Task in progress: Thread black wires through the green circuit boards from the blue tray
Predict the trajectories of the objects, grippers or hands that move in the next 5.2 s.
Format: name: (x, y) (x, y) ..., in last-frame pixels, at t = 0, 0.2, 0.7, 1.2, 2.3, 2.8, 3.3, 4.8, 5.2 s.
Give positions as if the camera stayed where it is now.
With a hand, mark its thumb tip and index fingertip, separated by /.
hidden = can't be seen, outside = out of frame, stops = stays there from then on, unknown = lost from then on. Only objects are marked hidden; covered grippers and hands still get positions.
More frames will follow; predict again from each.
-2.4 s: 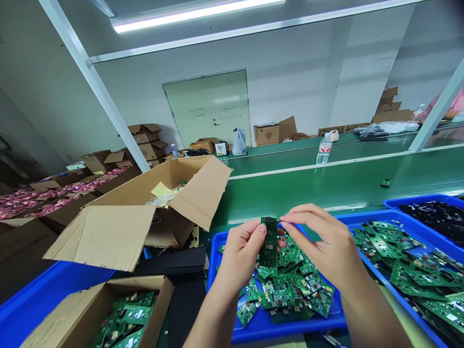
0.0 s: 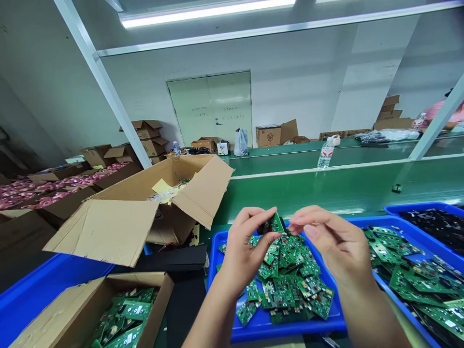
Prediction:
green circuit board: (276, 225) (279, 228) (280, 228) (278, 220) (335, 216) hidden hidden hidden hidden
black foam sheet: (174, 258) (174, 258) (174, 258) (174, 258) (174, 258) (174, 258) (183, 266) (250, 341) outside
left hand: (280, 234)/(280, 210) (279, 235)/(286, 214) (282, 239)/(286, 214) (281, 227)/(292, 223) (221, 331)/(231, 314) outside (193, 273)/(194, 260) outside outside/(220, 338)
right hand: (303, 231)/(294, 229) (292, 230)/(288, 239) (289, 232)/(288, 239) (283, 219)/(281, 212) (337, 200)/(336, 201) unknown

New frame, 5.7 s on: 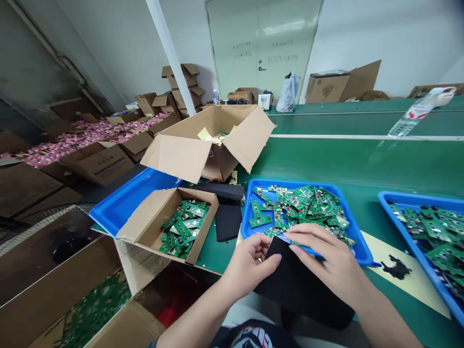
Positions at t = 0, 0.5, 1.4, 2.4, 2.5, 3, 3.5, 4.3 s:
black foam sheet: (303, 286) (297, 280) (299, 284) (286, 271) (281, 269) (275, 268) (271, 262) (290, 246)
thin black strip: hidden hidden hidden (285, 238) (290, 239) (323, 245) (329, 231) (342, 201)
left hand: (286, 258)/(276, 253) (279, 253)/(284, 261) (274, 252)/(274, 265) (257, 250)/(254, 263) (250, 254)/(247, 268) (235, 246)/(237, 253) (238, 238)/(241, 238) (274, 216)/(273, 215)
right hand: (296, 249)/(284, 242) (287, 246)/(279, 247) (276, 247)/(274, 254) (293, 233)/(291, 237) (303, 233)/(301, 234) (350, 245)/(350, 246) unknown

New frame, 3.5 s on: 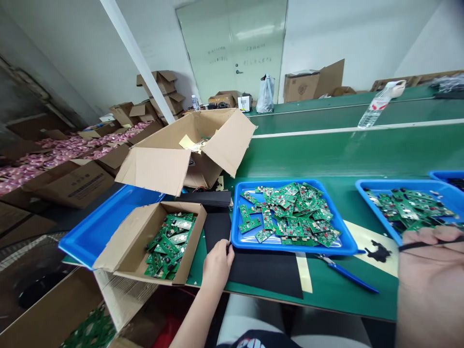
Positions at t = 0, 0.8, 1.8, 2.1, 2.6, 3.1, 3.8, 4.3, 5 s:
black foam sheet: (262, 271) (278, 251) stops
thin black strip: (314, 229) (320, 201) (326, 193) (333, 192) (319, 166) (328, 177) (305, 174) stops
green circuit board: hidden (263, 213) (289, 163) (297, 171) (301, 185) (299, 194) (298, 193) stops
left hand: (229, 248)/(232, 248) (263, 220)/(261, 218) (286, 168)/(265, 140) (289, 166)/(287, 148) (302, 169)/(311, 170) (303, 176)/(312, 172) (301, 180)/(313, 171) (301, 178)/(313, 169) (293, 180)/(308, 166)

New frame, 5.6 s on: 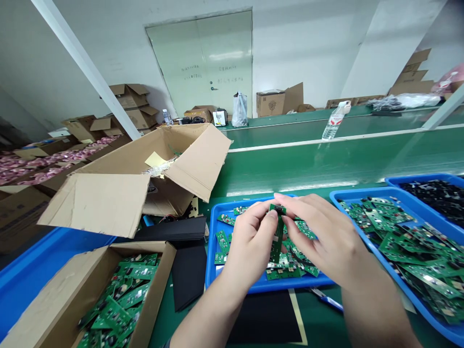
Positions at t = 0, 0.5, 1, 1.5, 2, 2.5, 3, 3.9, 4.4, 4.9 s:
thin black strip: (281, 210) (285, 205) (304, 215) (326, 226) (307, 253) (333, 277) (336, 276) (280, 215) (281, 208) (282, 223)
green circuit board: (276, 233) (278, 230) (285, 237) (295, 220) (277, 215) (282, 218) (283, 222) (279, 227) (275, 226) (278, 230)
left hand: (277, 212)/(294, 202) (285, 213)/(298, 218) (294, 225)/(293, 253) (294, 231)/(297, 205) (274, 217)/(280, 198) (284, 229)/(288, 206) (288, 242)/(294, 210) (274, 212)/(282, 192) (277, 206)/(291, 205) (285, 220)/(285, 247)
right hand: (290, 219)/(272, 197) (304, 210)/(285, 197) (307, 222)/(285, 218) (312, 223)/(295, 209) (323, 250)/(301, 216) (290, 226)/(274, 201) (283, 231)/(268, 199) (293, 216)/(286, 217) (298, 208)/(290, 210) (303, 213)/(283, 219)

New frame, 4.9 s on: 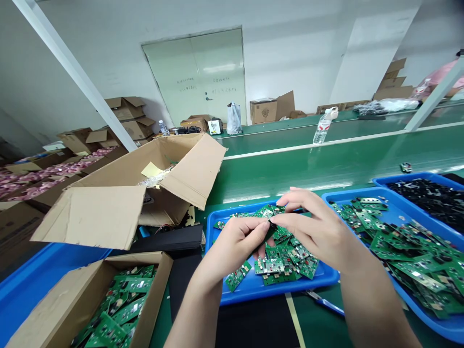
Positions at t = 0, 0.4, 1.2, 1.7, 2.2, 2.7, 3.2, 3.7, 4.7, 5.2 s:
thin black strip: (272, 227) (283, 246) (312, 272) (310, 266) (277, 218) hidden hidden hidden (333, 258) (295, 232)
green circuit board: (268, 234) (264, 217) (271, 219) (273, 220) (275, 228) (274, 237) (262, 224) (276, 238) hidden hidden
green circuit board: hidden hidden hidden hidden hidden hidden hidden hidden (266, 228) (268, 206)
left hand: (274, 225)/(276, 251) (269, 227)/(271, 203) (268, 227)/(272, 213) (277, 237)/(279, 213) (275, 224)/(284, 208) (274, 228)/(280, 219) (259, 211)/(260, 200) (276, 219)/(272, 215) (265, 220)/(274, 219) (255, 225)/(266, 204)
right hand: (290, 217)/(272, 224) (440, 314)/(376, 303) (278, 222)/(263, 208) (278, 230)/(265, 206) (282, 221)/(272, 192) (282, 224)/(260, 197) (282, 222)/(278, 222) (282, 248)/(285, 254) (310, 235)/(309, 243) (275, 196)/(279, 211)

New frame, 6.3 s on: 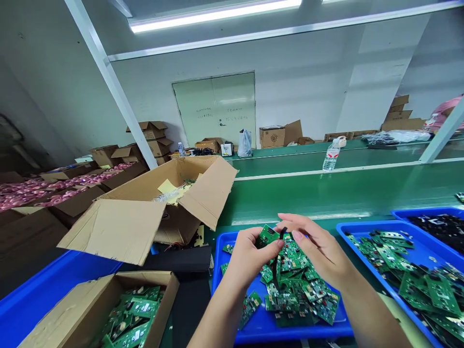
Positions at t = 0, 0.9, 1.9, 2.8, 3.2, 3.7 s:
thin black strip: (278, 259) (281, 235) (285, 237) (292, 239) (304, 226) (302, 211)
green circuit board: (266, 238) (268, 236) (276, 249) (288, 245) (285, 246) (284, 237)
left hand: (288, 243)/(271, 253) (275, 231)/(277, 250) (281, 236)/(295, 231) (289, 241)/(290, 267) (288, 239)/(286, 266) (289, 245)/(293, 223)
right hand: (294, 234)/(278, 218) (285, 238)/(287, 254) (295, 244)/(301, 262) (301, 233)/(297, 237) (300, 230)/(297, 198) (297, 235)/(295, 239)

